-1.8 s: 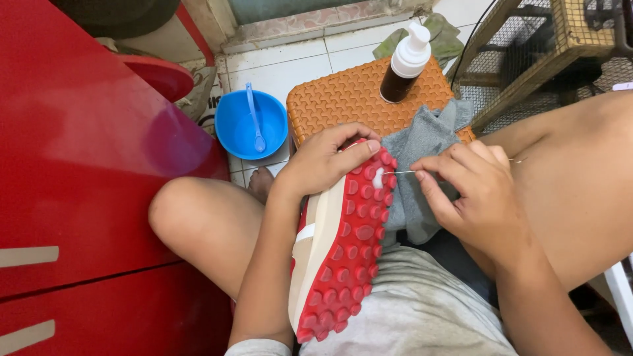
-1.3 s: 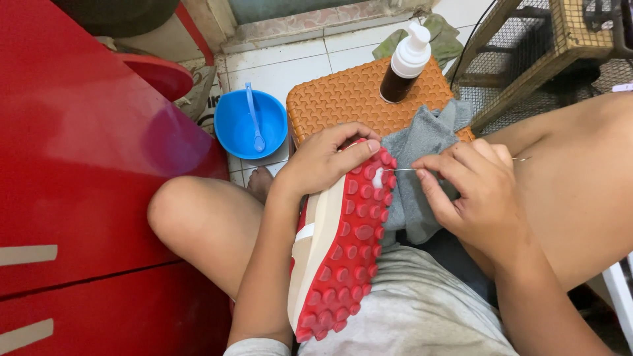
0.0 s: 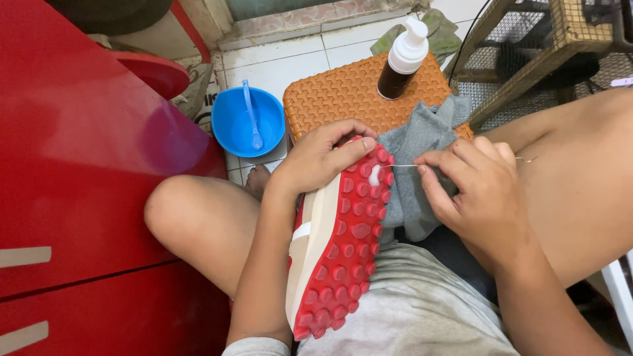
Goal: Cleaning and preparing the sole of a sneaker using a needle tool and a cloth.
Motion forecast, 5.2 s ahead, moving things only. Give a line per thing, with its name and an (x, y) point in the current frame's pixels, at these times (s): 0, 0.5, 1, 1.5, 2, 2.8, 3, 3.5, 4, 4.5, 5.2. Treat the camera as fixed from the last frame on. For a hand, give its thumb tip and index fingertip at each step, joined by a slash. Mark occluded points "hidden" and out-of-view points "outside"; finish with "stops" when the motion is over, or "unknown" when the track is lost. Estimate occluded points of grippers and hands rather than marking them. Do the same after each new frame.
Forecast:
right hand: (422, 165)/(420, 165) (421, 167)/(419, 166) (421, 167)/(419, 164) (422, 165)/(421, 166) (421, 164)/(420, 165) (415, 174)/(410, 175) stops

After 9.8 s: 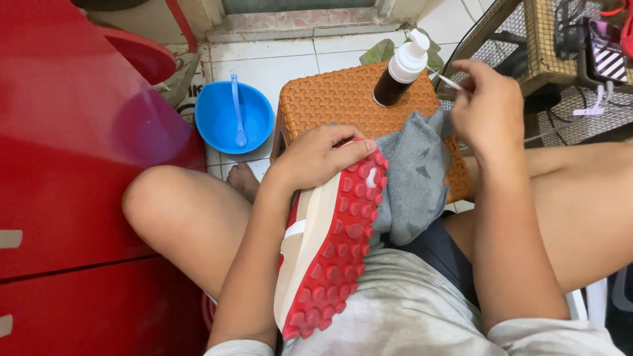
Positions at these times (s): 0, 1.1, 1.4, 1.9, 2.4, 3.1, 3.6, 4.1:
cream sneaker with red studded sole: (326, 239) (333, 236) (337, 239) (363, 237) (362, 240) (363, 236) stops
thin metal needle tool: (450, 83) (410, 86) stops
grey cloth: (411, 178) (438, 171) (575, 139) (502, 174) (465, 176) (438, 174) (447, 172) (451, 172)
left hand: (372, 143)/(368, 159) (367, 142)/(372, 155) (374, 148)/(381, 159) (394, 133)/(389, 143) (398, 135)/(385, 145) (403, 138)/(378, 149) (396, 138)/(377, 147) (392, 136)/(376, 147)
right hand: (466, 91)/(453, 64) (431, 140)/(443, 145) (552, 123)/(532, 133) (431, 163)/(423, 149) (409, 164)/(409, 156) (412, 181)/(399, 173) (409, 178)/(398, 174) (415, 174)/(405, 170)

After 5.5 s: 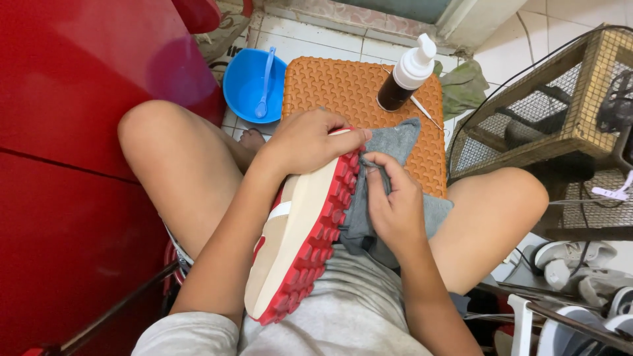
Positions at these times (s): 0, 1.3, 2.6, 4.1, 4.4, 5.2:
grey cloth: (381, 188) (378, 176) (375, 175) (378, 172) (375, 175) (373, 176)
right hand: (375, 168)/(365, 159) (371, 184)/(358, 175) (370, 175)/(364, 156) (368, 200)/(356, 178) (366, 209)/(349, 188) (369, 201)/(359, 183)

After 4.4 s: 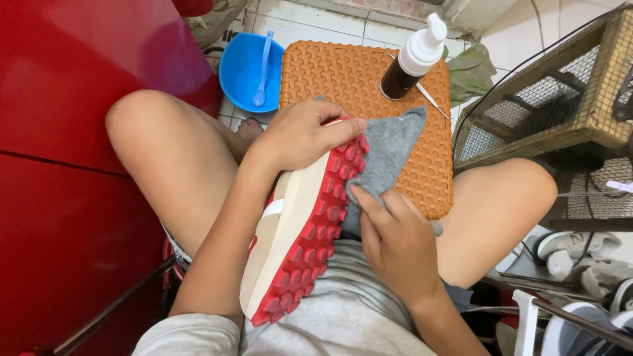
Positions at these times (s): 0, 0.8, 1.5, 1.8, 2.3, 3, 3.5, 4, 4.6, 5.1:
right hand: (368, 206)/(351, 184) (371, 197)/(361, 177) (358, 196)/(356, 178) (365, 182)/(362, 163) (363, 185)/(359, 161) (369, 171)/(358, 155) (380, 171)/(367, 160) (377, 176)/(367, 159) (363, 183)/(361, 153) (364, 188)/(359, 163)

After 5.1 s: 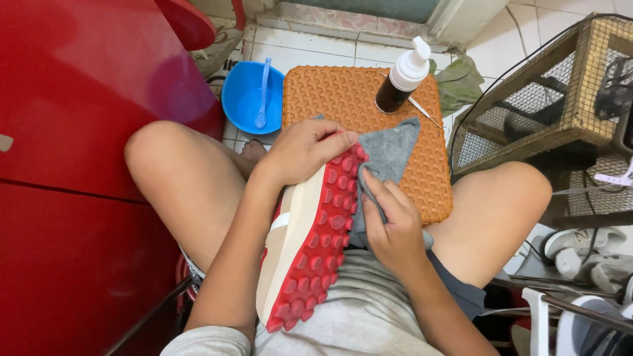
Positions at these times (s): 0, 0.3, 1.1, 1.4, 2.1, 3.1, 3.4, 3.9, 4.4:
grey cloth: (382, 173) (380, 180) (387, 191) (385, 194) (380, 181) stops
left hand: (360, 136)/(358, 146) (353, 135)/(357, 144) (366, 161)/(379, 138) (365, 137)/(379, 140) (325, 136)/(357, 132) (328, 136)/(357, 132) (334, 134)/(361, 133) (345, 132)/(365, 136) (370, 135)/(370, 142)
right hand: (367, 196)/(361, 173) (384, 188)/(380, 170) (381, 182)/(377, 164) (395, 179)/(386, 164) (351, 181)/(352, 169) (350, 217)/(348, 200) (341, 216)/(329, 203) (346, 208)/(347, 180) (358, 210)/(359, 194)

